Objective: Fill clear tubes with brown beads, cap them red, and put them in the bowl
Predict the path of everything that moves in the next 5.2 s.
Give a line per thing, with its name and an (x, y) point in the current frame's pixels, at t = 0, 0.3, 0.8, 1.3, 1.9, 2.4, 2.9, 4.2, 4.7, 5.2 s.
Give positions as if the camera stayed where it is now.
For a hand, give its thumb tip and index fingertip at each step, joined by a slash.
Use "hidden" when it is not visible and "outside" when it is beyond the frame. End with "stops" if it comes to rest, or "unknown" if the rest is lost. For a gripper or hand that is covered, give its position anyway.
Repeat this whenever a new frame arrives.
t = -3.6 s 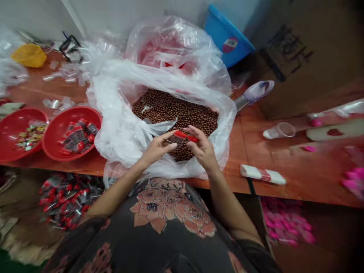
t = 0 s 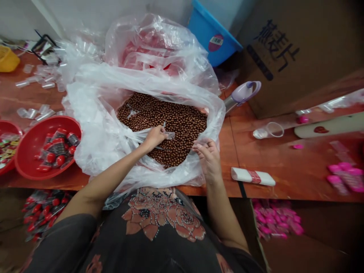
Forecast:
clear plastic tube: (169, 136) (178, 136) (183, 133) (163, 135) (157, 131) (154, 136) (157, 147) (161, 153) (163, 152) (158, 155)
clear plastic tube: (201, 144) (201, 144) (182, 155) (167, 162) stops
red flip cap: hidden hidden hidden hidden hidden (181, 104) (177, 107) (160, 144) (163, 141) (156, 146)
left hand: (168, 136)/(166, 133) (179, 138)/(179, 134) (184, 135)/(179, 132) (165, 140)/(165, 130) (157, 136)/(155, 127) (155, 141)/(155, 132) (158, 150)/(159, 143) (160, 157)/(164, 147) (161, 158)/(164, 148) (161, 159)/(165, 150)
right hand: (197, 144)/(201, 138) (197, 147)/(203, 137) (180, 157)/(179, 152) (194, 119)/(185, 115) (180, 103)/(181, 99) (182, 108)/(180, 106) (181, 110)/(176, 105) (165, 143)/(162, 141) (169, 145)/(164, 140) (164, 154)/(158, 146)

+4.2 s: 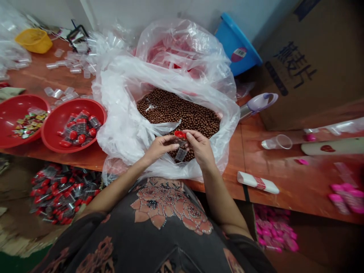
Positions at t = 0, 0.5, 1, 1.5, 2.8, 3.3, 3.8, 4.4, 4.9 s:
clear plastic tube: (180, 143) (182, 142) (177, 144) (178, 148) (171, 155) (171, 154) (171, 155) (169, 156) (165, 155)
red flip cap: (180, 134) (185, 132) (178, 135) (175, 137) (172, 146) (173, 145) (173, 147) (171, 148) (167, 147)
left hand: (180, 146)/(183, 138) (181, 147)/(183, 139) (181, 148)/(184, 141) (180, 147)/(181, 142) (173, 136)/(177, 149) (173, 134)/(182, 140) (171, 131)/(181, 138) (172, 140)/(178, 136) (171, 139)/(179, 137)
right hand: (186, 134)/(182, 132) (191, 136)/(185, 131) (185, 143)/(179, 136) (173, 153)/(178, 133) (167, 159)/(169, 141) (167, 160)/(169, 138) (174, 152)/(171, 142) (167, 161)/(169, 143) (163, 162)/(166, 140)

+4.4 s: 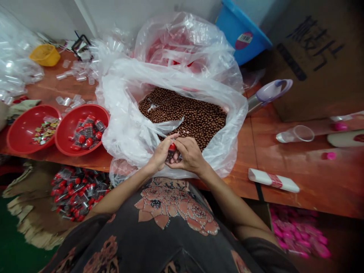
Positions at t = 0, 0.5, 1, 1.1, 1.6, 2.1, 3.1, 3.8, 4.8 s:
clear plastic tube: (184, 153) (184, 153) (184, 153) (184, 153) (184, 153) (184, 153) (178, 135) (195, 125) (189, 125)
red flip cap: hidden hidden hidden hidden hidden hidden (205, 124) (216, 135) (208, 134)
left hand: (173, 139)/(180, 134) (172, 138)/(180, 135) (77, 106)/(85, 111) (80, 109)/(85, 114) (158, 99)/(162, 101) (188, 97)/(190, 94) (182, 138)/(183, 131) (201, 125)/(196, 125) (193, 128)/(190, 122)
right hand: (169, 160)/(170, 142) (165, 161)/(167, 139) (197, 93)/(189, 85) (200, 87)/(194, 76) (195, 85)/(193, 85) (206, 105)/(201, 104) (206, 123)/(205, 116) (217, 138)/(215, 132) (208, 136)/(208, 130)

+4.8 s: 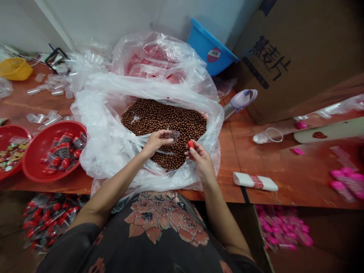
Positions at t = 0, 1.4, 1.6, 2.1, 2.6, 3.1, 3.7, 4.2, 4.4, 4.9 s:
clear plastic tube: (173, 136) (178, 131) (178, 130) (174, 143) (165, 150) (163, 153) (165, 156) stops
red flip cap: (191, 145) (191, 144) (191, 144) (187, 139) (174, 146) (171, 150) (170, 156) (172, 157) (171, 156) (168, 157)
left hand: (175, 140)/(173, 134) (180, 136)/(178, 131) (181, 135)/(179, 128) (173, 149)/(175, 139) (163, 162)/(164, 148) (160, 165)/(162, 151) (163, 168)/(165, 154) (164, 169)/(167, 157) (164, 170)/(168, 157) (163, 167)/(166, 156)
right hand: (190, 147)/(190, 140) (190, 147)/(190, 140) (190, 147)/(191, 140) (188, 144)/(188, 134) (175, 150)/(175, 139) (170, 156)/(171, 142) (173, 151)/(171, 153) (171, 150)/(169, 150) (171, 150)/(169, 150) (169, 154)/(165, 152)

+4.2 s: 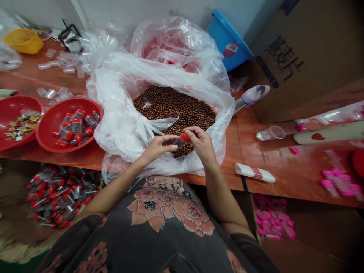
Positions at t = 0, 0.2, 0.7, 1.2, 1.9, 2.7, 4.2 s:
clear plastic tube: (179, 142) (179, 142) (177, 141) (173, 138) (169, 137) (168, 140) (170, 147)
red flip cap: (185, 137) (185, 137) (183, 137) (178, 136) (176, 134) (176, 139) (172, 138)
left hand: (178, 148)/(181, 138) (178, 148)/(181, 139) (177, 145)/(179, 137) (174, 140)/(176, 129) (173, 142)/(175, 130) (174, 144)/(172, 134) (165, 126)/(179, 141)
right hand: (186, 130)/(183, 131) (186, 130)/(183, 132) (185, 133)/(180, 133) (173, 144)/(178, 121) (172, 142)/(171, 126) (183, 131)/(180, 130) (168, 152)/(171, 134)

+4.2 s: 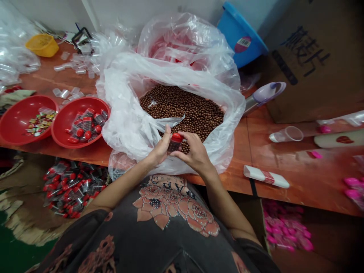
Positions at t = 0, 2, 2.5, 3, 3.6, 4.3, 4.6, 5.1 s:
red plastic bowl: (81, 122) (37, 200) outside (65, 152) (73, 137) stops
plastic bag of brown beads: (174, 117) (174, 117) (174, 117) (174, 117) (174, 117) (171, 113) (167, 104) (170, 112)
left hand: (169, 125)/(184, 140) (42, 218)/(20, 218) (30, 217)/outside (57, 170)/(51, 166) unknown
right hand: (172, 151)/(176, 133) (161, 160)/(158, 147) (162, 158)/(155, 149) (161, 157)/(155, 149) (164, 154)/(158, 146) (220, 149)/(208, 144) (232, 117)/(229, 117) (231, 136)/(224, 133)

